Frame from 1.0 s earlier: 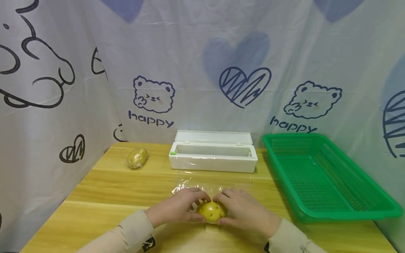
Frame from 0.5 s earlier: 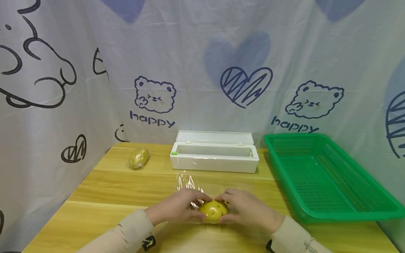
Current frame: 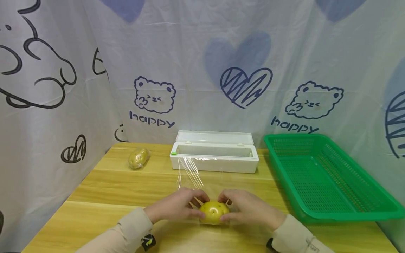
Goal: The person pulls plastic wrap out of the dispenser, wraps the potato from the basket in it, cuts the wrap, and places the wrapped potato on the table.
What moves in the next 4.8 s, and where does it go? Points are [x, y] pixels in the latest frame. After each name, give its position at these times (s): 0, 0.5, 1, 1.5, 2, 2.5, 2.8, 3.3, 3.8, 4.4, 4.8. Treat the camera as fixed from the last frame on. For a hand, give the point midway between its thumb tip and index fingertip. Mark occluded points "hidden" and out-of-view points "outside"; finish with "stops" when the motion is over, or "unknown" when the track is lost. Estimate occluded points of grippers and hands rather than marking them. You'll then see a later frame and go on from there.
yellow potato: [214, 212] [213, 207] [216, 203] [217, 202] [214, 203] [213, 198] [213, 195] [213, 192] [213, 190] stops
clear plastic wrap sheet: [213, 184] [213, 184] [214, 184] [215, 183] [215, 185] [214, 181] [214, 178] [214, 177] stops
left hand: [206, 205] [206, 196] [208, 203] [207, 201] [207, 199] [206, 194] [206, 190] [206, 187] stops
right hand: [216, 207] [216, 200] [216, 195] [216, 191] [217, 197] [216, 193] [216, 189] [216, 185] stops

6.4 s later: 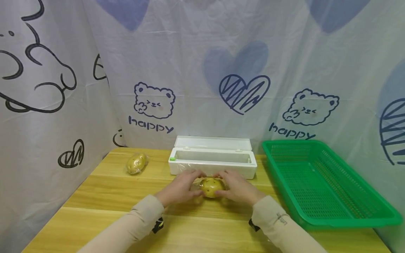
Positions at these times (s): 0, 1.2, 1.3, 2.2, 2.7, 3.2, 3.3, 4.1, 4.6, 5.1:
clear plastic wrap sheet: [212, 176] [209, 178] [185, 181] stops
left hand: [204, 181] [192, 172] [186, 167] [177, 156] stops
right hand: [212, 182] [210, 179] [209, 176] [188, 157] [179, 157] [173, 157] [173, 157] [176, 157] stops

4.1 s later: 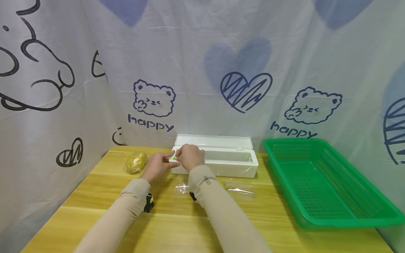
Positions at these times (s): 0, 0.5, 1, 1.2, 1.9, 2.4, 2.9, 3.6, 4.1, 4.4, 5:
small green slide cutter: [174, 157] [174, 157] [175, 158] [176, 158] [183, 158] [184, 159] [184, 160] [185, 159] [187, 159] [189, 160] [196, 159]
right hand: [176, 156] [177, 156] [178, 156] [179, 156] [185, 156] [186, 157] [185, 156] [186, 156] [188, 157] [190, 157] [196, 157]

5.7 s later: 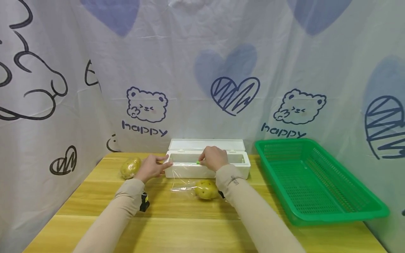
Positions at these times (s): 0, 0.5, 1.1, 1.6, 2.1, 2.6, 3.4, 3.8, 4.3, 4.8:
small green slide cutter: [198, 162] [202, 163] [205, 163] [209, 163] [220, 163] [227, 163] [229, 164] [235, 164] [241, 164] [242, 164]
right hand: [198, 161] [202, 160] [204, 161] [208, 161] [219, 162] [225, 162] [229, 162] [234, 162] [239, 162] [240, 162]

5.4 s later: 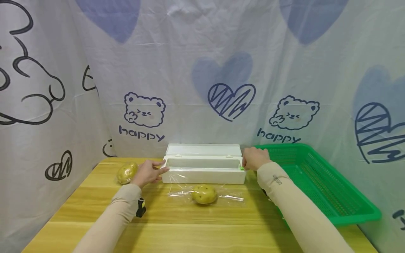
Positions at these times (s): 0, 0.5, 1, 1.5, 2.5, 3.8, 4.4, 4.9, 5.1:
clear plastic wrap sheet: [204, 187] [204, 187] [204, 187] [204, 187] [204, 187] [205, 191] [204, 192] [204, 197] [204, 198]
left hand: [168, 162] [168, 162] [167, 161] [165, 159] [194, 191] [197, 191] [197, 193] [197, 197] [197, 198]
right hand: [241, 166] [240, 166] [242, 165] [236, 163] [214, 191] [208, 191] [208, 193] [208, 196] [207, 198]

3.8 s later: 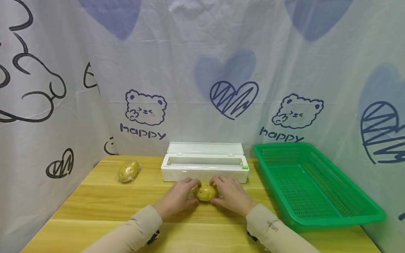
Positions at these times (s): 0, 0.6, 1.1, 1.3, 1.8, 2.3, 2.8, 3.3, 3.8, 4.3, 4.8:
yellow potato: [206, 192] [205, 194] [205, 199] [205, 201] [204, 203] [205, 205] [205, 208] [204, 210] [204, 209] stops
clear plastic wrap sheet: [206, 190] [205, 191] [205, 196] [205, 197] [204, 200] [205, 205] [205, 208] [204, 211] [204, 209] stops
left hand: [198, 190] [199, 192] [198, 196] [198, 197] [197, 197] [198, 201] [198, 200] [196, 198] [196, 197] [195, 192] [199, 200]
right hand: [209, 190] [209, 192] [209, 195] [208, 197] [209, 198] [210, 199] [211, 200] [211, 199] [211, 197] [211, 190] [209, 199]

